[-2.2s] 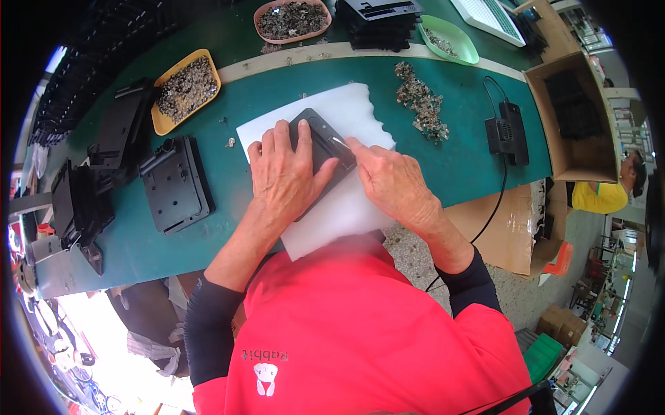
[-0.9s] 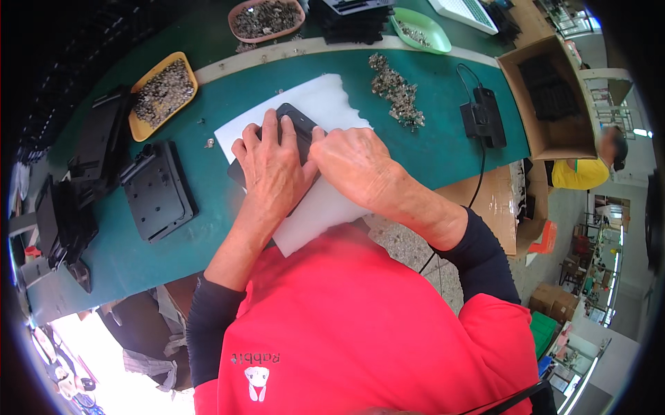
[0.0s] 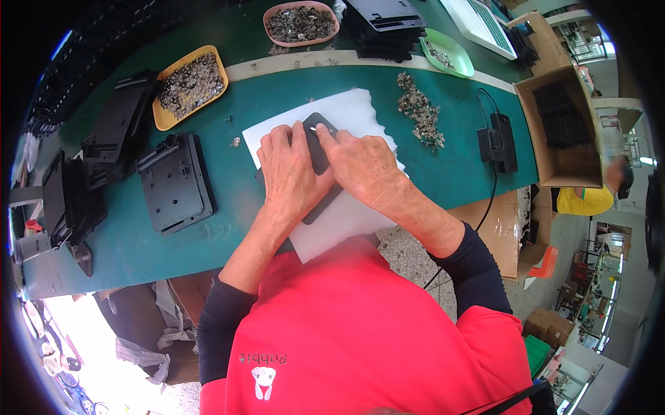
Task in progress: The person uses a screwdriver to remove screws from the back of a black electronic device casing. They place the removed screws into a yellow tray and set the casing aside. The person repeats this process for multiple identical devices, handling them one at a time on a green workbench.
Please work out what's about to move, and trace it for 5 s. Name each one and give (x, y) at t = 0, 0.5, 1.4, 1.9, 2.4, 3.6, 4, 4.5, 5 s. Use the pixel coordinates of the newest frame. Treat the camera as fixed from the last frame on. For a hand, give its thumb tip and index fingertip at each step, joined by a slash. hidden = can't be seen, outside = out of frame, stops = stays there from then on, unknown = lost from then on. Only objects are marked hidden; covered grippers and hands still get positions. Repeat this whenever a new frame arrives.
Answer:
yellow-handled screwdriver: (318, 134) (329, 121) (353, 97) (356, 164) (335, 170) (382, 117) (393, 146) (345, 155) (354, 87)
black plastic casing: (316, 164) (314, 166) (295, 145) (290, 156) stops
left hand: (327, 163)/(301, 125) (326, 155)/(302, 124) (277, 121)/(274, 114) (320, 197)/(320, 183) (320, 178)/(317, 172) (326, 180)/(319, 152) (329, 180)/(322, 153) (330, 184)/(324, 154) (333, 177)/(327, 141)
right hand: (339, 156)/(327, 129) (330, 142)/(326, 133) (350, 106)/(350, 113) (365, 169)/(365, 167) (349, 172)/(349, 176) (374, 117)/(364, 116) (369, 159)/(368, 148) (329, 153)/(328, 139) (329, 100)/(329, 102)

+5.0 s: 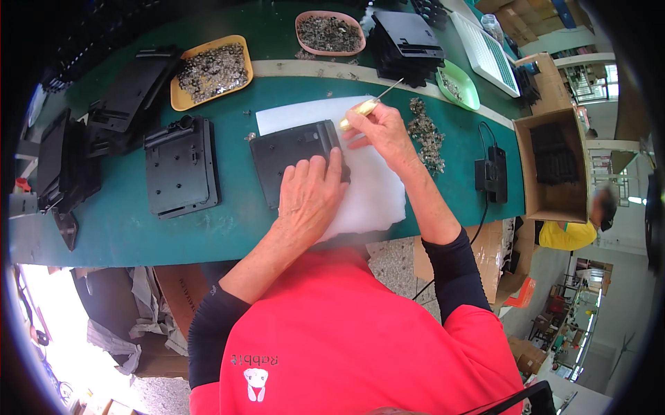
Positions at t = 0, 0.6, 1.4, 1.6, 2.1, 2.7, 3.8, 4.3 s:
yellow-handled screwdriver: (370, 105) (327, 93) (345, 154) (333, 159) (348, 161) (348, 142) (341, 126) (410, 9)
black plastic casing: (296, 161) (294, 162) (282, 158) (297, 160) (309, 176) (333, 167) (340, 132) (403, 25)
black plastic casing: (180, 166) (180, 166) (180, 166) (180, 166) (180, 166) (187, 155) (137, 164) (156, 168)
left hand: (337, 187)/(337, 152) (338, 189)/(335, 159) (328, 175)/(332, 159) (283, 146)/(276, 125) (287, 152)/(279, 146) (206, 152)/(166, 128) (136, 169)/(125, 149) (117, 185)/(106, 167)
right hand: (346, 113)/(344, 115) (317, 116)/(329, 113) (337, 162)/(340, 161) (326, 172)/(342, 160) (333, 169)/(349, 159) (365, 145)/(368, 139) (336, 156)/(353, 102) (394, 25)/(423, 9)

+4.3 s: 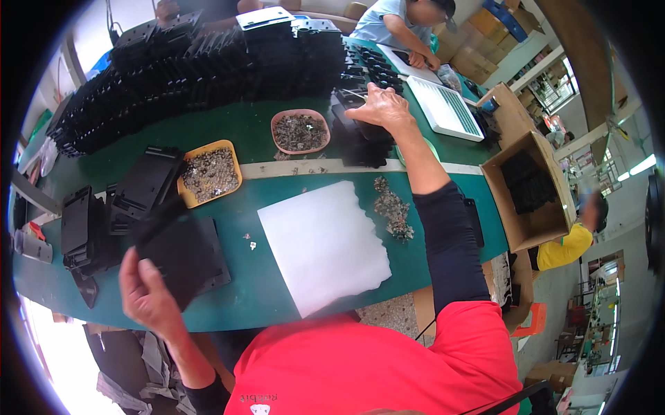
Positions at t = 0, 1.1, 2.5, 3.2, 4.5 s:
yellow-handled screwdriver: (362, 95) (336, 187) (402, 172) (392, 114) hidden
black plastic casing: (359, 112) (347, 120) (373, 112) (365, 115) (363, 118)
black plastic casing: (175, 254) (306, 252) stops
left hand: (144, 263)/(133, 247) (284, 249)/(271, 232) (356, 126)/(356, 105) (352, 126)/(347, 114) (357, 124)/(349, 125)
right hand: (349, 116)/(373, 91) (332, 195)/(332, 196) (396, 176)/(396, 178) (380, 112)/(387, 113) (382, 127)/(376, 130)

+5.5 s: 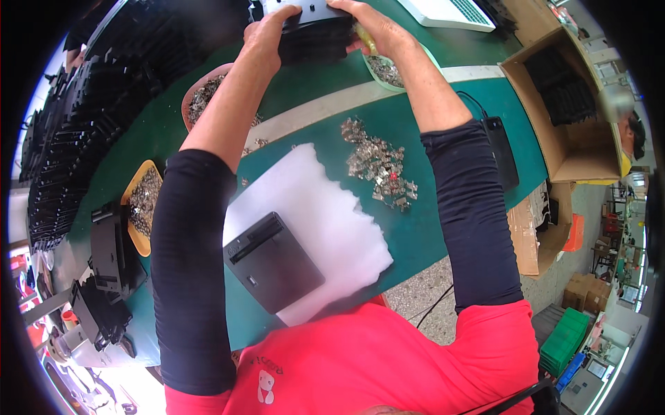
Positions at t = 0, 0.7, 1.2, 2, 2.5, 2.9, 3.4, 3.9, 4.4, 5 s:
yellow-handled screwdriver: (366, 37) hidden hidden (347, 89) (331, 187) (322, 211) (297, 225) (330, 192) (313, 205) (310, 189)
black plastic casing: (310, 10) (299, 3) (280, 6) (280, 6) hidden hidden hidden hidden hidden hidden
black plastic casing: (272, 264) (272, 264) (272, 264) (296, 257) (299, 265) stops
stack of black casings: (314, 36) (303, 26) (289, 39) stops
left hand: (295, 12)/(284, 23) (274, 2)/(270, 16) (273, 198)/(250, 167) (303, 262)/(274, 231) (298, 261)/(273, 238) (302, 261)/(274, 239) stops
right hand: outside/(322, 15) outside/(328, 5) (361, 115)/(362, 112) (351, 107)/(356, 104) (306, 210)/(310, 205) (303, 216)/(309, 211) (302, 223)/(303, 220) (306, 213)/(314, 206) (301, 210)/(311, 208) (293, 213)/(302, 205)

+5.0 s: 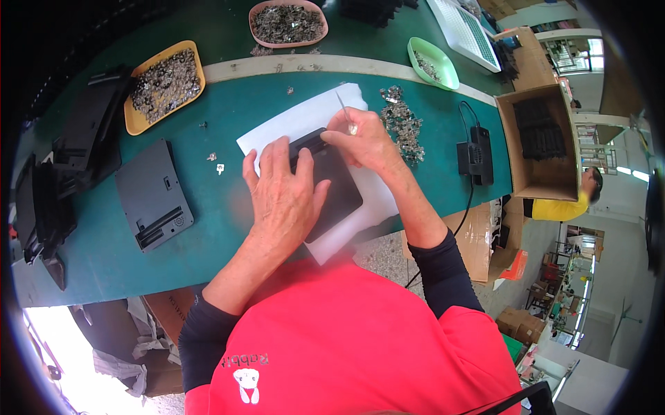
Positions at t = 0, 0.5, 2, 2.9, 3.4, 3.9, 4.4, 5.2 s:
yellow-handled screwdriver: (348, 119) (335, 121) (336, 146) (294, 155) (290, 149) (290, 150) (291, 151) (280, 147)
black plastic casing: (320, 185) (319, 187) (316, 185) (308, 178) (306, 179) stops
white foam sheet: (348, 171) (353, 186) (329, 166) stops
left hand: (321, 184)/(311, 146) (322, 168)/(323, 130) (328, 174)/(314, 133) (286, 162)/(265, 141) (287, 163)/(269, 141) (288, 164)/(272, 141) (286, 158)/(265, 140) (286, 162)/(270, 145)
right hand: (324, 135)/(332, 133) (322, 134)/(325, 126) (348, 164)/(345, 155) (323, 176)/(304, 148) (315, 175)/(301, 147) (302, 167)/(305, 165) (313, 159)/(306, 155) (307, 162)/(301, 157)

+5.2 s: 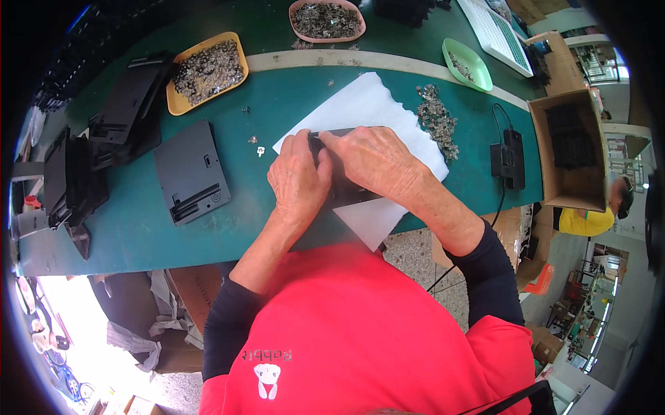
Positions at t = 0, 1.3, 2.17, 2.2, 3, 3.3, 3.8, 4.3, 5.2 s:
yellow-handled screwdriver: (317, 136) (334, 128) (267, 51) (264, 52) (382, 102) (409, 133) (420, 160) (406, 121) (353, 132)
black plastic casing: (338, 168) (354, 163) (355, 165) (355, 165) (355, 165) (350, 166) (359, 177) (319, 151) (285, 144)
white foam sheet: (364, 145) (364, 145) (364, 145) (364, 145) (364, 145) (375, 185) (392, 199) (360, 176) (314, 186)
left hand: (322, 150)/(307, 133) (312, 158)/(298, 138) (262, 158)/(263, 154) (261, 159)/(262, 154) (328, 209)/(324, 207) (302, 171)/(301, 170) (350, 131)/(352, 121) (342, 208)/(357, 187) (334, 151)/(339, 153)
right hand: (343, 151)/(338, 147) (340, 132)/(346, 131) (285, 55)/(285, 56) (282, 56)/(283, 56) (378, 107)/(384, 106) (394, 139)/(395, 144) (400, 175)/(395, 178) (387, 128)/(387, 135) (334, 139)/(335, 143)

